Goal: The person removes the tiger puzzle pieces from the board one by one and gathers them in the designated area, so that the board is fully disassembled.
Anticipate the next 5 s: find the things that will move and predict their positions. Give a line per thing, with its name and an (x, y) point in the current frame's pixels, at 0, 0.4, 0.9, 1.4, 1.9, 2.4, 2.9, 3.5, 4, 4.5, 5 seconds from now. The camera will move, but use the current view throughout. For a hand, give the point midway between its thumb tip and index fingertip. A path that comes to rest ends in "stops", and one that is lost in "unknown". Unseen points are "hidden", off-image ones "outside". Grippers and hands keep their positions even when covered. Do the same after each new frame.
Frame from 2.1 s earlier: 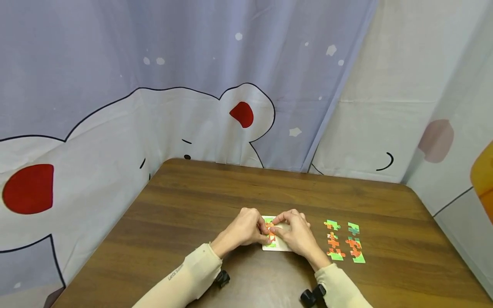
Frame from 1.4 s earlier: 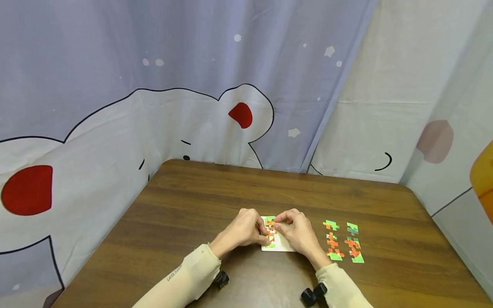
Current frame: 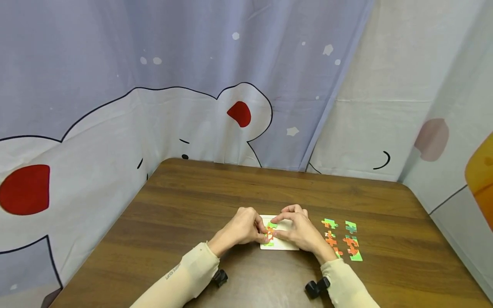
green and orange corner puzzle piece: (273, 224) (276, 222) (301, 205) (319, 202) (318, 214) (315, 216) stops
right hand: (269, 227) (272, 222) (297, 205) (315, 203) (314, 212) (311, 214) (310, 213) (281, 215) (268, 226) stops

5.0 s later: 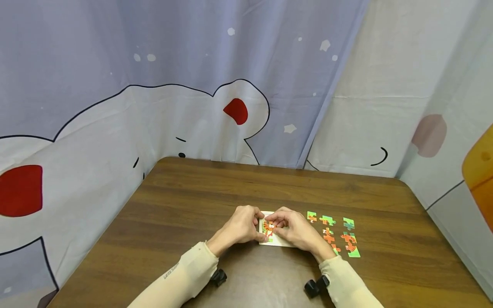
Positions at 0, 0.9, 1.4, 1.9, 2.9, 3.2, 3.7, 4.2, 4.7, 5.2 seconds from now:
orange and white edge puzzle piece: (269, 226) (272, 222) (278, 214) (292, 204) (315, 212) (315, 224) (314, 232) stops
right hand: (267, 224) (270, 221) (277, 215) (291, 205) (314, 213) (314, 223) (311, 230) (313, 228) (309, 219) (283, 219)

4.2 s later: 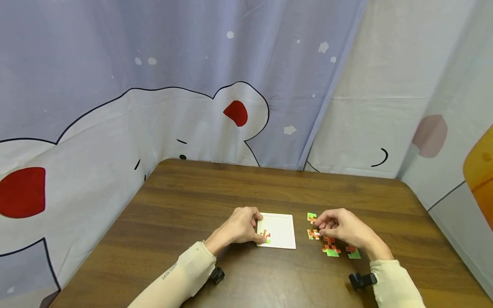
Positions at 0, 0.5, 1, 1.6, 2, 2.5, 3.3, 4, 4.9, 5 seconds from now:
green corner puzzle piece with orange marking: (266, 238) (266, 238) (266, 238) (266, 238) (264, 237) (265, 237) (265, 237) (284, 216) (317, 222) (317, 228)
right hand: (313, 229) (309, 220) (282, 220) (267, 230) (263, 234) (261, 237) (263, 236) (282, 215) (313, 221) (313, 226)

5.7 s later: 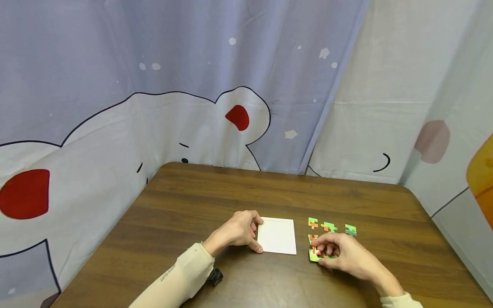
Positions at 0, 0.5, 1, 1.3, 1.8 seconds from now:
right hand: (311, 251) (311, 240) (304, 204) stops

